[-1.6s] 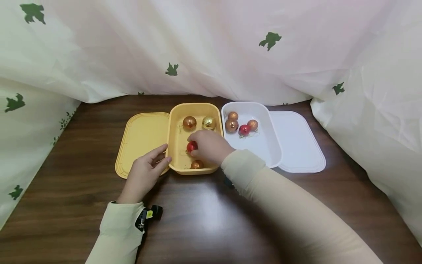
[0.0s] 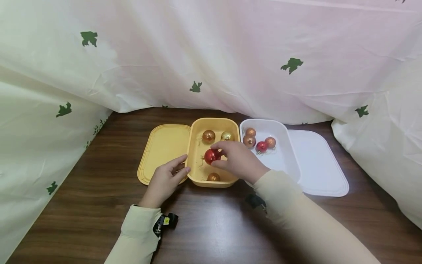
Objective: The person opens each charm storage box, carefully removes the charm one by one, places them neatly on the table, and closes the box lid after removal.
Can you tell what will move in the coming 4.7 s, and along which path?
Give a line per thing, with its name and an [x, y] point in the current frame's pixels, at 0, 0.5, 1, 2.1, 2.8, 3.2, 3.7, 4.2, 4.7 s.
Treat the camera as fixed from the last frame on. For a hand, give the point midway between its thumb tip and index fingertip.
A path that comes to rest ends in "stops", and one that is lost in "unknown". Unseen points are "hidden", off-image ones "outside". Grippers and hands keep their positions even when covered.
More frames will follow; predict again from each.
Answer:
large shiny red bauble: [212, 156] [212, 160] [210, 169] [199, 199] [200, 199] [195, 204] stops
right hand: [214, 158] [215, 161] [213, 170] [201, 202] [201, 201] [204, 200] [211, 194] [219, 179] [216, 172]

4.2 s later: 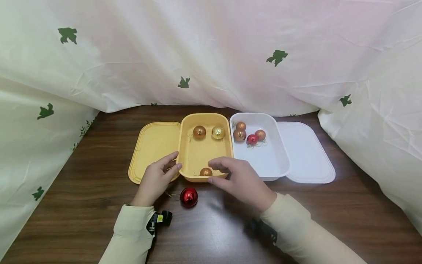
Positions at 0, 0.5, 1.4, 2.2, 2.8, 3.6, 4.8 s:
small orange glitter bauble: [206, 173] [206, 173] hidden [202, 167] [204, 164] [209, 179] [206, 196]
right hand: [211, 174] [208, 167] [204, 172] [202, 167] [205, 163] [212, 181] [208, 198]

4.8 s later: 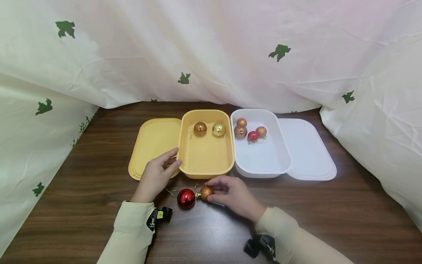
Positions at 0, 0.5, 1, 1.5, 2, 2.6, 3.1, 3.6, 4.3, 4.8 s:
small orange glitter bauble: [206, 193] [207, 195] [203, 206] stops
right hand: [209, 195] [210, 193] [217, 186] [220, 171] [219, 158] [215, 146] [216, 139] [217, 129] [214, 119] [213, 122]

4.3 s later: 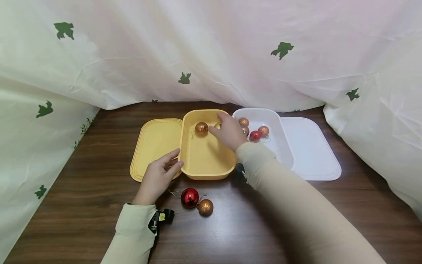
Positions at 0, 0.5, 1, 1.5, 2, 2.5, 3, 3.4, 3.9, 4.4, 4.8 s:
shiny gold bauble: [219, 128] [217, 127] [210, 133] [207, 135] [207, 135] [205, 134] [200, 130] [200, 134] [204, 143] [214, 158] [218, 173]
right hand: [215, 119] [215, 122] [213, 129] [209, 134] [209, 136] [207, 133] [205, 131] [204, 134] [208, 144] [219, 159] [224, 176]

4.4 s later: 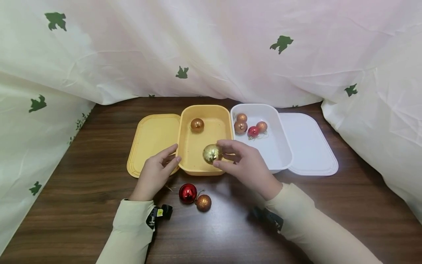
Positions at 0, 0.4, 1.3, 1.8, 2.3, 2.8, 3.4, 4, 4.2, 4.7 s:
shiny gold bauble: [212, 154] [217, 170] [214, 186] [211, 187] stops
right hand: [217, 155] [222, 172] [219, 188] [217, 189] [221, 188] [227, 181] [224, 159] [218, 144] [215, 140] [207, 129]

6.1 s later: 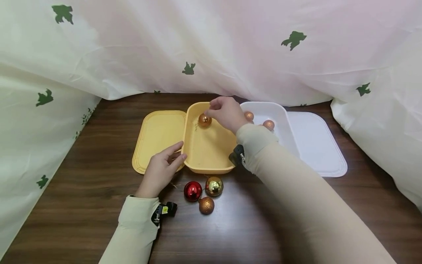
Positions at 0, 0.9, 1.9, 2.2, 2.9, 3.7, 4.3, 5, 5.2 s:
shiny copper bauble: [204, 120] [205, 120] [206, 113] [204, 110] [205, 118] [214, 134] [229, 155] [235, 179] [235, 182]
right hand: [210, 108] [206, 119] [209, 111] [207, 107] [209, 117] [219, 135] [236, 157] [240, 183] [241, 187]

